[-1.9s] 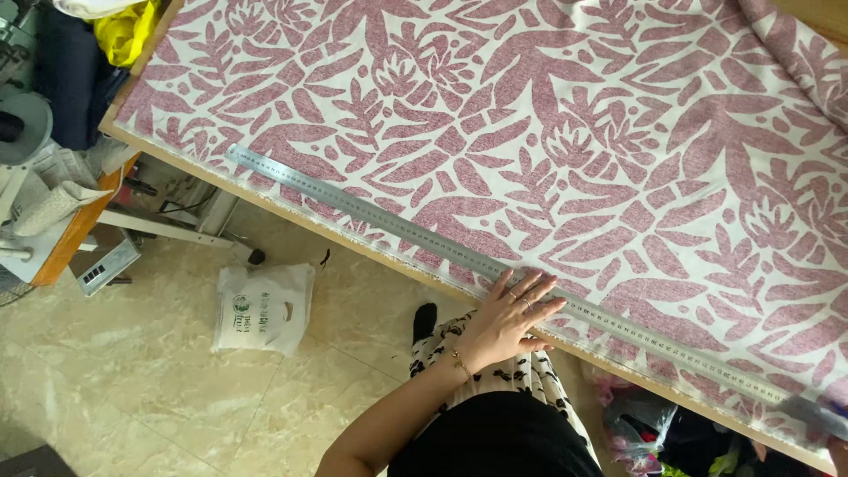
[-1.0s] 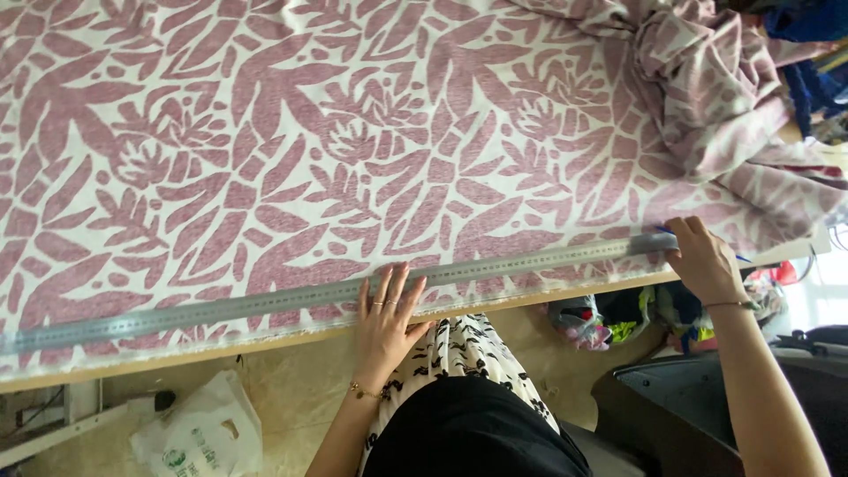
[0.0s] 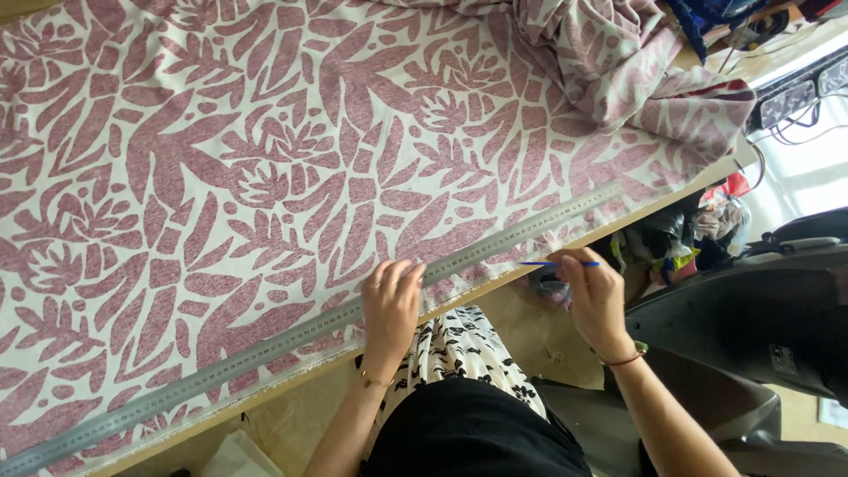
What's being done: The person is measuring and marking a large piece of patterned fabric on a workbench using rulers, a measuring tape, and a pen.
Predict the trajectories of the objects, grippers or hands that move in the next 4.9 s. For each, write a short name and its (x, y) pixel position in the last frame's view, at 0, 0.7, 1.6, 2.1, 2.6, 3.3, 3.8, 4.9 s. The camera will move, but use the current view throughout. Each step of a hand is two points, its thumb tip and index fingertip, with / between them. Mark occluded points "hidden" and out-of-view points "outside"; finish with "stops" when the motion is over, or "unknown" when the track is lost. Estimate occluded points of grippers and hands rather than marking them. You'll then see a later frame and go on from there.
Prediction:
long steel ruler: (325, 323) (325, 323) (325, 323) (325, 323) (270, 380) (286, 379) (194, 390) (200, 62)
blue pen: (559, 264) (542, 264) (556, 256) (591, 229) (504, 257) (393, 293) (350, 282) (284, 27)
left hand: (422, 284)/(421, 268) (490, 242)/(526, 232) (484, 242)/(527, 232) (483, 242)/(528, 231) (451, 307)/(452, 291) (277, 370)/(236, 371) (214, 399)/(157, 373) (183, 403)/(125, 398)
right hand: (568, 256)/(556, 255) (548, 264)/(542, 259) (565, 260)/(559, 254) (579, 238)/(580, 239) (482, 303)/(470, 291) (363, 329)/(355, 302) (330, 314)/(336, 302) (255, 60)/(247, 38)

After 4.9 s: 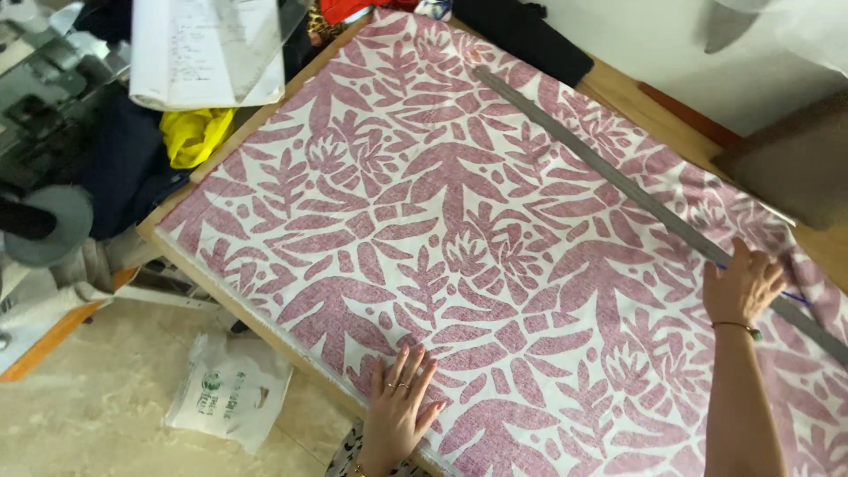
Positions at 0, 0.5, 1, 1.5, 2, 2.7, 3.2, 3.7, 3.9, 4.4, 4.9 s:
long steel ruler: (689, 235) (394, 66) stops
blue pen: (771, 289) (799, 425) outside outside outside (643, 388) (392, 292) (394, 184) (389, 158) (388, 152) (384, 151)
clear ruler with red markings: hidden outside outside outside (781, 272) (635, 300) (359, 195) (317, 160) (317, 146) (301, 139) (290, 134)
left hand: (444, 405)/(433, 359) (457, 432)/(471, 398) (553, 467)/(570, 424) (528, 469)/(540, 437) (568, 466)/(577, 424) (520, 446)/(523, 402) (335, 337)/(347, 333) (290, 270)/(273, 267) (283, 264)/(263, 246) (281, 263)/(275, 247) (283, 263)/(275, 245)
right hand: (711, 266)/(731, 256) (732, 383)/(750, 372) outside outside outside (606, 385)/(605, 366) (368, 295)/(377, 282) (358, 194)/(357, 163) (351, 177)/(348, 146) stops

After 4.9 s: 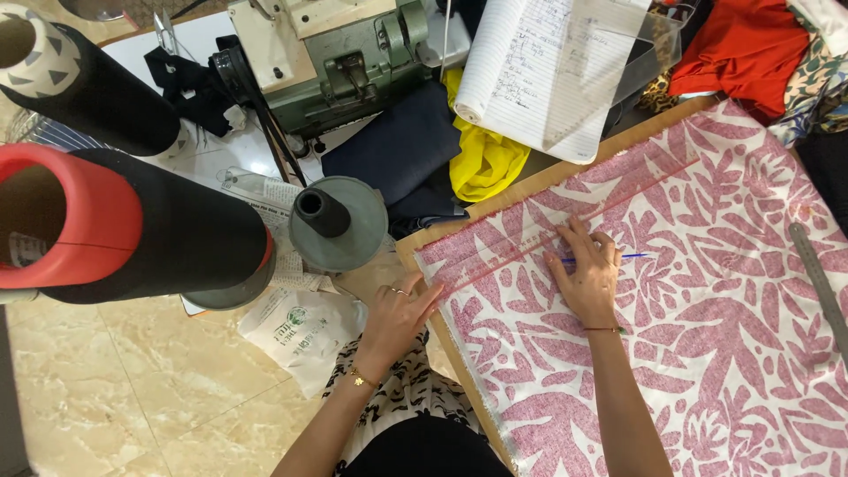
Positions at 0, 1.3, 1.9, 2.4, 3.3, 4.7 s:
blue pen: (604, 258) (600, 257) (605, 257) (602, 261) (571, 203) hidden
clear ruler with red markings: (562, 220) (563, 218) (565, 219) (565, 224) (541, 236) (519, 260)
left hand: (436, 308)/(440, 285) (435, 307)/(441, 283) (438, 305)/(443, 282) (480, 306)/(470, 278) (546, 272)/(545, 232) (581, 249)/(595, 208)
right hand: (546, 257)/(560, 230) (548, 257)/(560, 230) (551, 256)/(563, 229) (594, 238)/(592, 220) (577, 190)/(574, 201) (621, 166)/(623, 166)

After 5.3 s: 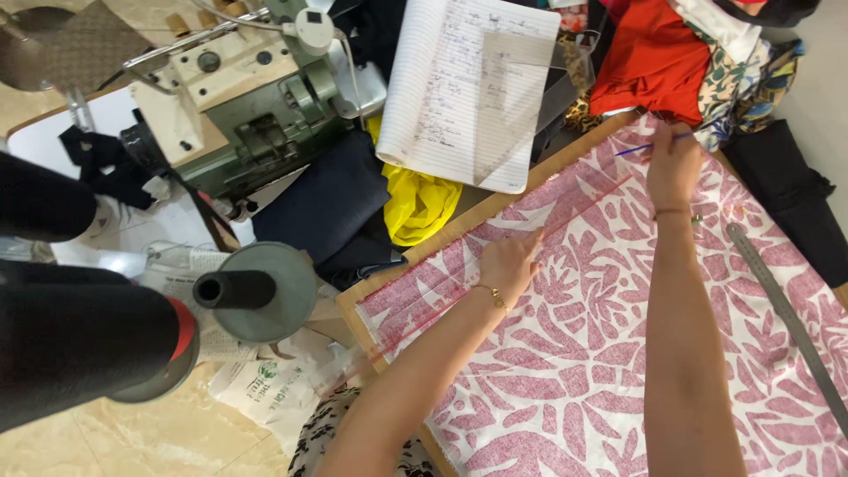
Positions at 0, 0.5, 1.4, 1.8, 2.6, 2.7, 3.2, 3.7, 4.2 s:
blue pen: (655, 143) (626, 294) outside outside outside outside outside outside outside
clear ruler with red markings: (488, 272) (483, 267) outside outside outside outside outside outside outside
left hand: (536, 268)/(536, 224) (377, 366)/(359, 338) outside outside outside outside outside outside outside
right hand: (653, 130)/(643, 142) (617, 374)/(604, 366) outside outside outside outside outside outside outside

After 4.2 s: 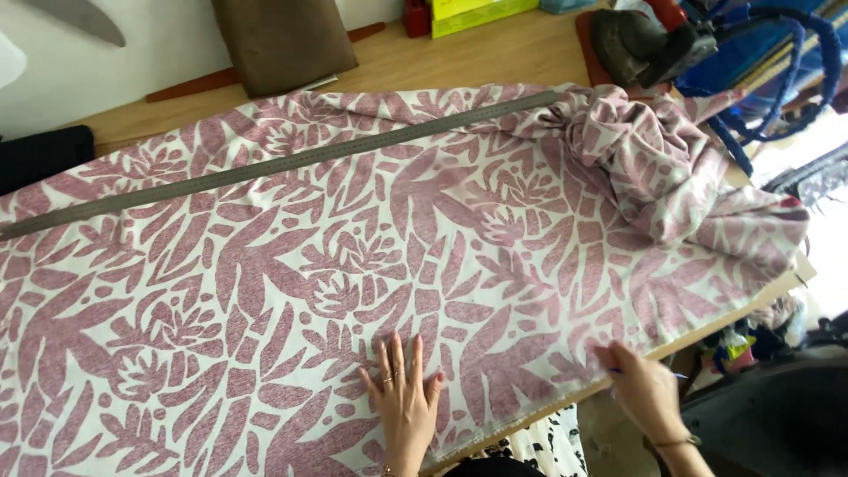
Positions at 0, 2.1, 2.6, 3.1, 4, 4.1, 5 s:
blue pen: (647, 374) outside outside outside (482, 398) (492, 385) (524, 269)
clear ruler with red markings: (517, 265) (520, 210) stops
white measuring tape: hidden outside outside outside (284, 438) (277, 451) (256, 462)
right hand: (595, 353)/(608, 360) outside outside outside (447, 426)/(434, 399) (459, 405)/(449, 380) (505, 276)/(505, 263)

